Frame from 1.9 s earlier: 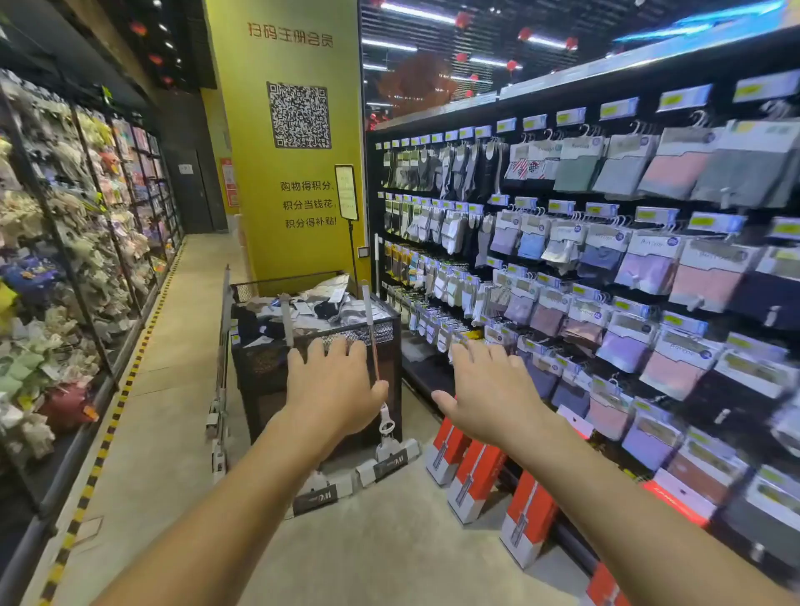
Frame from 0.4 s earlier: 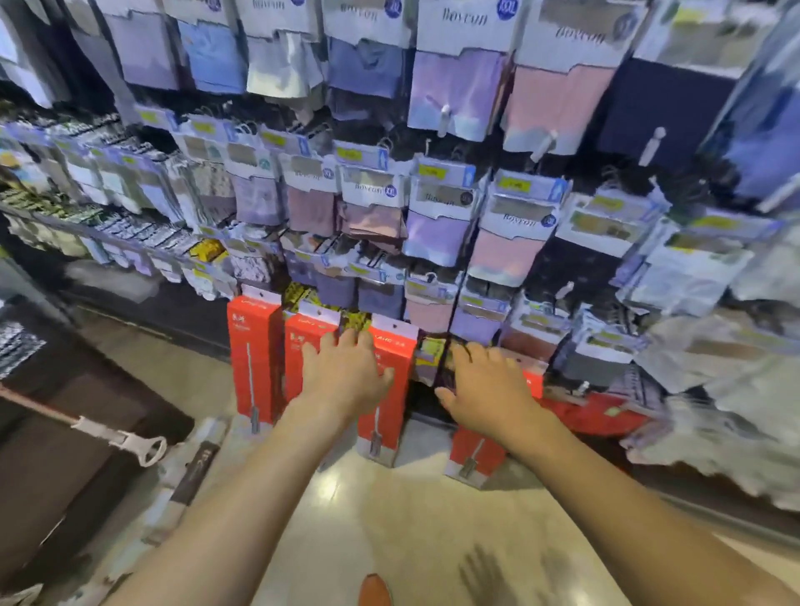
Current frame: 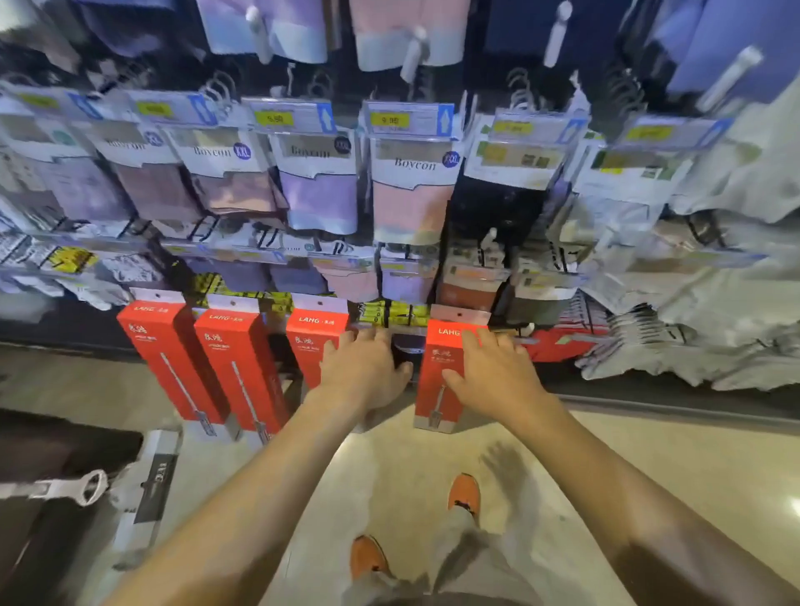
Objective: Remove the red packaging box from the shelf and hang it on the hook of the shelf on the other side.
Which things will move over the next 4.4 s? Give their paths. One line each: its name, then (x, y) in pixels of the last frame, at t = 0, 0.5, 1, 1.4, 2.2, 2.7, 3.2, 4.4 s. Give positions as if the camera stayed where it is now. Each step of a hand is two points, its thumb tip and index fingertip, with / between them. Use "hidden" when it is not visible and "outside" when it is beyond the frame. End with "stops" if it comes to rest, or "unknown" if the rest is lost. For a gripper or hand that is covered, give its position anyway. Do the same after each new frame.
red mop packaging box: (442, 372) (442, 372) (448, 376) (451, 382) (460, 400) (536, 419) (775, 480) outside
left hand: (409, 360)/(385, 333) (456, 336)/(441, 335) (443, 319)/(431, 319) (438, 323)/(437, 332) (445, 354)/(447, 358) (578, 370)/(582, 375) outside unknown
right hand: (444, 367)/(466, 334) (483, 338)/(499, 333) (477, 322)/(480, 329) (476, 327)/(489, 345) (496, 361)/(496, 358) (660, 415)/(655, 424) outside unknown

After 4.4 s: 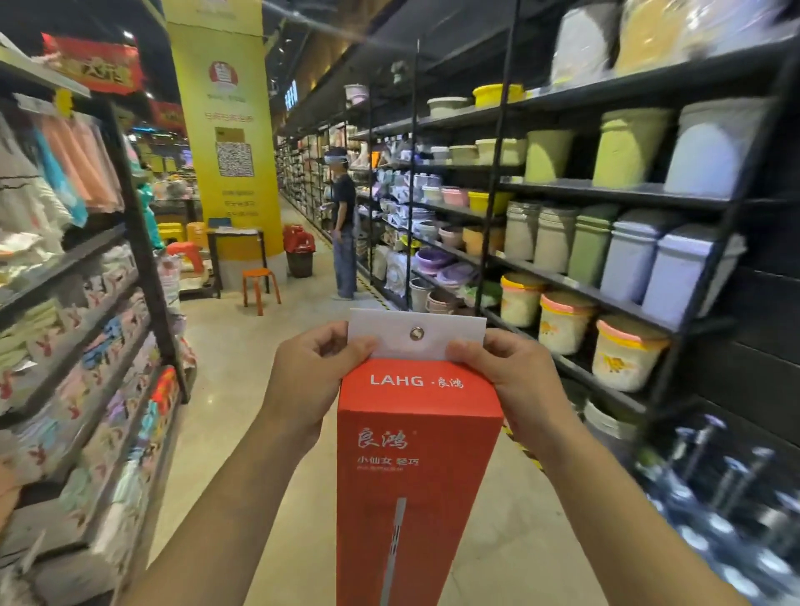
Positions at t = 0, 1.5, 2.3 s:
red mop packaging box: (410, 487) (645, 299) (731, 265)
left hand: (371, 338)/(372, 331) (646, 231)/(646, 229) (741, 197)/(742, 198)
right hand: (450, 347)/(448, 340) (695, 238)/(694, 238) (791, 201)/(794, 203)

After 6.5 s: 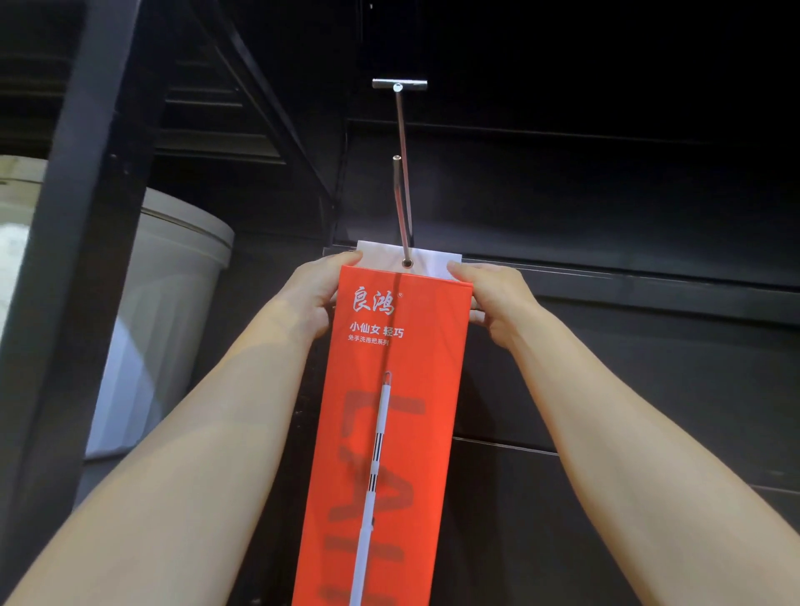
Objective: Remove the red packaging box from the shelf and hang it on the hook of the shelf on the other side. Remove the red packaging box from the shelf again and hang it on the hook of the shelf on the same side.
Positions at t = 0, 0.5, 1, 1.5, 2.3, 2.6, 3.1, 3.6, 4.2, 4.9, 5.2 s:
red mop packaging box: (385, 450) (409, 573) hidden hidden hidden hidden hidden hidden hidden hidden hidden
left hand: (369, 252)/(370, 267) (382, 280)/(362, 282) (432, 419)/(398, 388) unknown
right hand: (450, 270)/(449, 273) (476, 295)/(486, 310) (551, 455)/(585, 401) unknown

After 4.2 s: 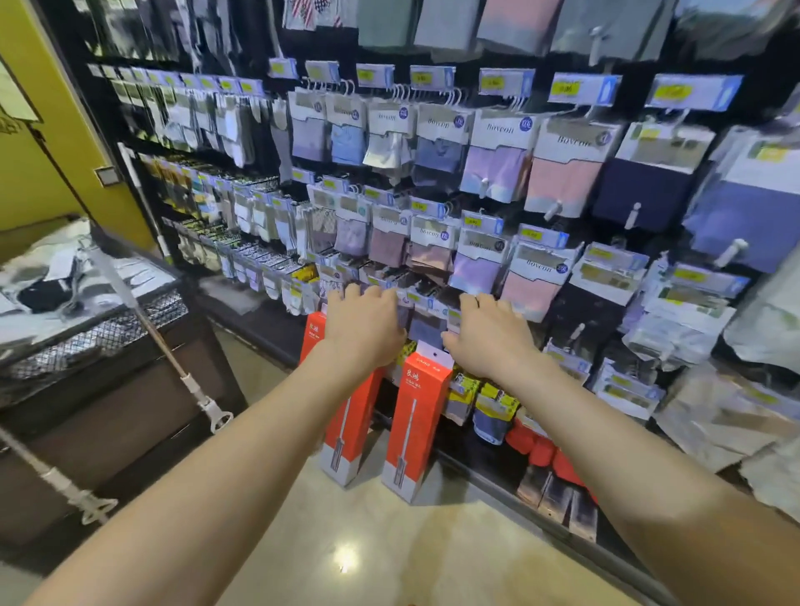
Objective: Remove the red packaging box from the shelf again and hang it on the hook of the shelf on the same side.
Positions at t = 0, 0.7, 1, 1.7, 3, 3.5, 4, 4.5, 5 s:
red mop packaging box: (416, 421) (416, 421) (416, 421) (416, 421) (415, 440) (430, 426) (476, 413) (612, 514) outside
left hand: (397, 326)/(385, 301) (383, 287)/(374, 276) (385, 296)/(381, 288) (407, 339)/(402, 335) (399, 370)/(400, 371) (410, 350)/(413, 348) (458, 314)/(460, 317) (651, 356)/(655, 356) unknown
right hand: (446, 331)/(467, 304) (420, 300)/(437, 287) (419, 305)/(436, 299) (428, 350)/(444, 355) (429, 384)/(428, 394) (441, 371)/(437, 373) (499, 350)/(494, 349) (752, 453)/(757, 451) unknown

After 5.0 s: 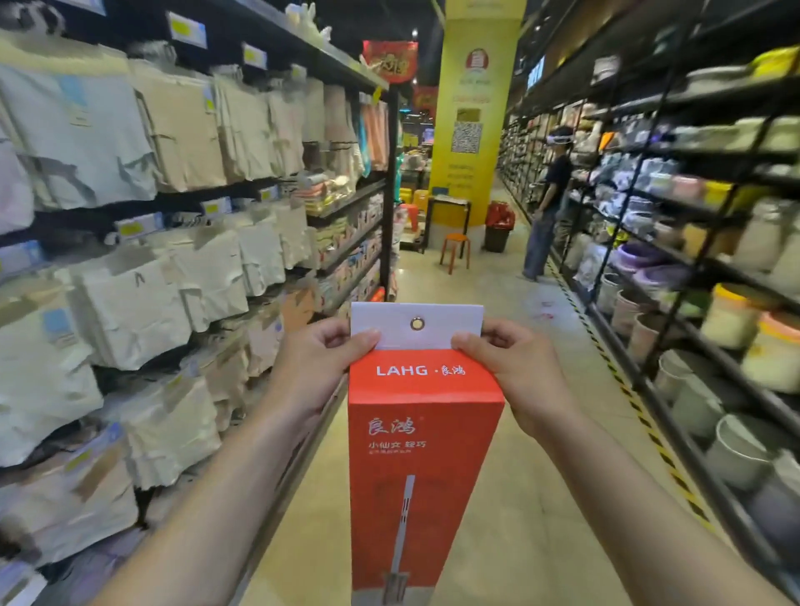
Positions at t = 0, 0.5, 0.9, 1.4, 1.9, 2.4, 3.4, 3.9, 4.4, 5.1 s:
red mop packaging box: (412, 469) (530, 376) (634, 367) (768, 358) outside outside outside outside outside outside
left hand: (374, 334)/(373, 339) (534, 247)/(534, 244) (654, 242)/(651, 247) outside outside outside outside outside outside outside
right hand: (455, 335)/(456, 331) (601, 271)/(603, 265) (727, 259)/(732, 252) outside outside outside outside outside outside outside

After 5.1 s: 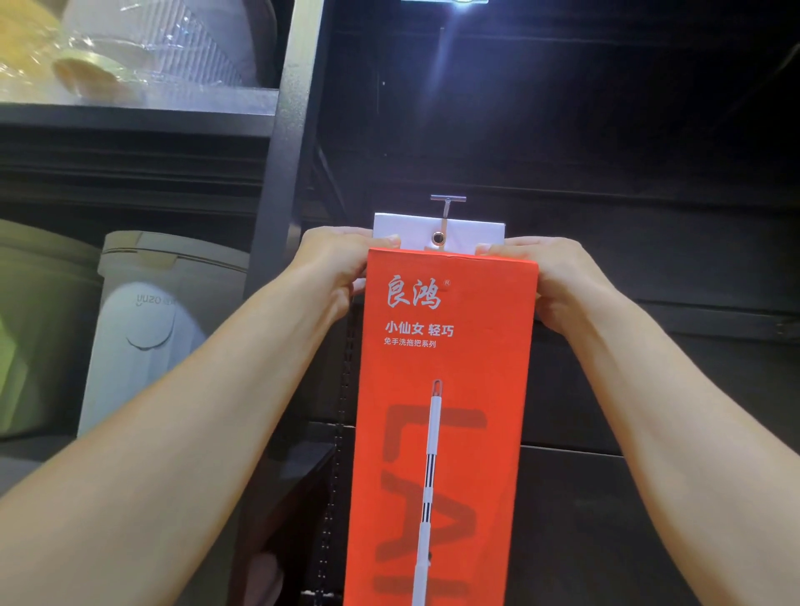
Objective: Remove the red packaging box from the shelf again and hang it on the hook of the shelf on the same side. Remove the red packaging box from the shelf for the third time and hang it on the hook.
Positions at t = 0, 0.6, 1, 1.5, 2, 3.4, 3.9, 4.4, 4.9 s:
red mop packaging box: (439, 425) (439, 428) (439, 430) (431, 431) (423, 429) hidden hidden hidden hidden
left hand: (399, 239)/(390, 241) (407, 264)/(396, 263) (405, 279)/(397, 277) (406, 285)/(398, 284) (394, 275)/(388, 274) unknown
right hand: (476, 252)/(480, 253) (472, 277)/(478, 277) (468, 288)/(473, 287) (464, 298)/(468, 298) (470, 290)/(473, 288) unknown

